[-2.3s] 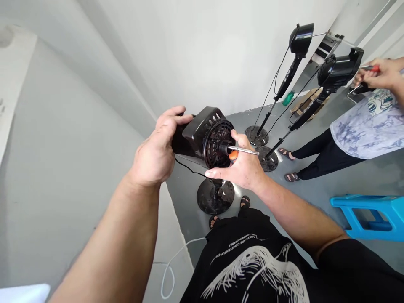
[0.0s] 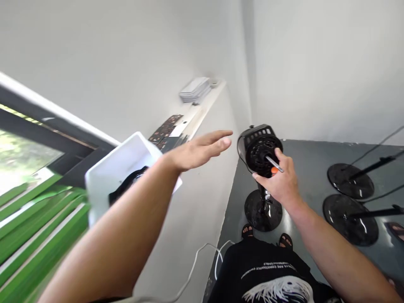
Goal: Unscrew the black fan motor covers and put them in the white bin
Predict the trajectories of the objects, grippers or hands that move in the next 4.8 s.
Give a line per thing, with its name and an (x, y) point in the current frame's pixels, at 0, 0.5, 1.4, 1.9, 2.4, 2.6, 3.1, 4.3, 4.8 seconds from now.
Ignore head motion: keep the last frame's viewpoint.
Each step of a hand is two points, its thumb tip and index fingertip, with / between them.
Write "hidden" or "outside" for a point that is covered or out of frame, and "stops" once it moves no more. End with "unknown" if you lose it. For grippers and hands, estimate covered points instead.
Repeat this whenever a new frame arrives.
orange and black screwdriver: (275, 170) (281, 169) (287, 175) (281, 176) (273, 235) (272, 236) (283, 240) (389, 236) (390, 239)
small silver screw: hidden hidden hidden hidden hidden hidden hidden (261, 223) (281, 222)
left hand: (225, 139)/(229, 136) (126, 227)/(128, 223) (137, 180)/(134, 175) unknown
right hand: (255, 173)/(273, 150) (258, 170)/(284, 148) (261, 172)/(294, 152) (258, 175)/(285, 154) (255, 227)/(255, 216) (249, 239)/(252, 225) (263, 241)/(269, 241) outside unknown

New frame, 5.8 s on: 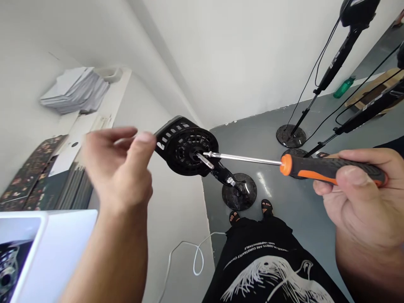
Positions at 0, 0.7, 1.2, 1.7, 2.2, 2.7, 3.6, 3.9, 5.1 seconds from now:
orange and black screwdriver: (304, 167) (269, 162) (256, 159) (251, 166) (260, 161) (261, 160) (258, 172) (263, 161) (262, 154)
black pedestal fan: (189, 148) (192, 149) (196, 148) (201, 149) (203, 150) stops
small silver screw: (207, 154) (200, 142) (193, 140) (188, 144) (188, 147) stops
left hand: (156, 136)/(147, 137) (173, 129)/(170, 139) (177, 128)/(171, 139) (182, 127)/(177, 141) (185, 127)/(181, 141) (188, 126)/(184, 142) (189, 126)/(186, 142) stops
right hand: (335, 170)/(346, 163) (275, 172)/(296, 159) (259, 173)/(278, 157) (265, 177)/(271, 172) (269, 181)/(291, 128) (271, 169)/(305, 147) (266, 184)/(295, 141) (276, 173)/(311, 113) (283, 170)/(299, 132)

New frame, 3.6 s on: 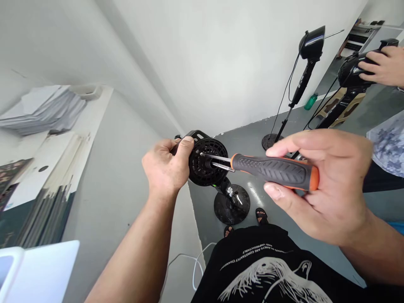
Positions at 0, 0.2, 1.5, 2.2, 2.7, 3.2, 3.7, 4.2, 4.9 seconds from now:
orange and black screwdriver: (259, 167) (261, 158) (259, 154) (262, 154) (258, 151) (260, 156) (256, 145) (259, 163) (258, 158)
small silver screw: (201, 154) (200, 155) (196, 156) (199, 155) (201, 152) (202, 151) (201, 151) (202, 148) (204, 146)
right hand: (264, 178)/(284, 138) (271, 168)/(290, 121) (277, 163)/(283, 135) (274, 159)/(285, 119) (272, 156)/(285, 136) (269, 167)/(274, 124) (276, 148)/(282, 133) (264, 177)/(265, 147) (264, 170)/(256, 140)

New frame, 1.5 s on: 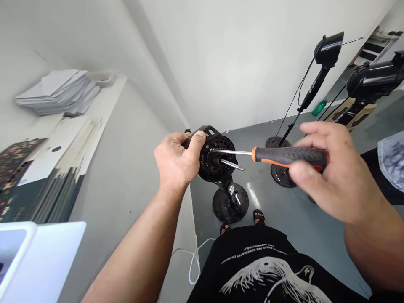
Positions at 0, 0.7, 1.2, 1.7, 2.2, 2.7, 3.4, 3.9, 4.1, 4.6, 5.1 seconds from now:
orange and black screwdriver: (273, 156) (277, 156) (273, 152) (275, 158) (272, 146) (273, 165) (274, 159) (273, 150) (275, 161) (274, 149) (276, 153)
small silver screw: (210, 151) (214, 150) (217, 147) (218, 147) (216, 147) (218, 144) (221, 142) stops
right hand: (292, 166)/(300, 139) (289, 162)/(305, 122) (288, 159)/(303, 140) (283, 169)/(294, 126) (292, 151)/(300, 137) (276, 179)/(282, 149) (277, 172)/(276, 141) (273, 163)/(287, 145) (279, 174)/(279, 145) (284, 160)/(291, 140) (280, 173)/(287, 125)

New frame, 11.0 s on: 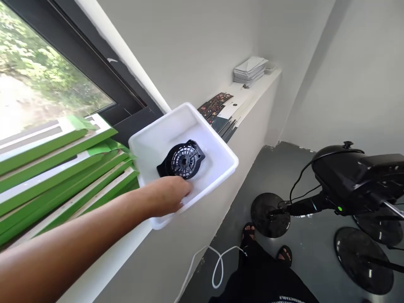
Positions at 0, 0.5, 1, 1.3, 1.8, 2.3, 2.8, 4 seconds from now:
small silver screw: hidden hidden (287, 277) (303, 281) (330, 289) (354, 296) (372, 297) outside
left hand: (176, 204)/(179, 203) (172, 190)/(175, 196) (280, 273)/(274, 275) outside outside (376, 302)/(331, 294) outside/(357, 296) outside/(345, 285)

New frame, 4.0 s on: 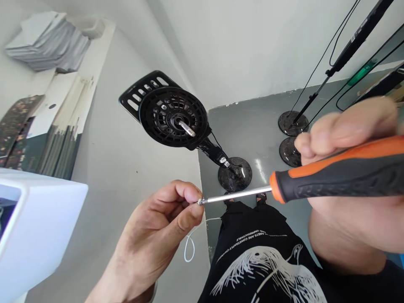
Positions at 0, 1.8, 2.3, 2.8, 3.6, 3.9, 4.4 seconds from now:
orange and black screwdriver: (309, 179) hidden hidden (224, 180) (236, 179) (235, 175) (241, 162)
black pedestal fan: (169, 113) (168, 110) (173, 112) (179, 113) (185, 117) stops
small silver screw: (200, 202) hidden hidden (153, 127) (154, 138) (155, 138) (162, 138)
left hand: (202, 202)/(194, 206) (142, 105)/(130, 110) unknown

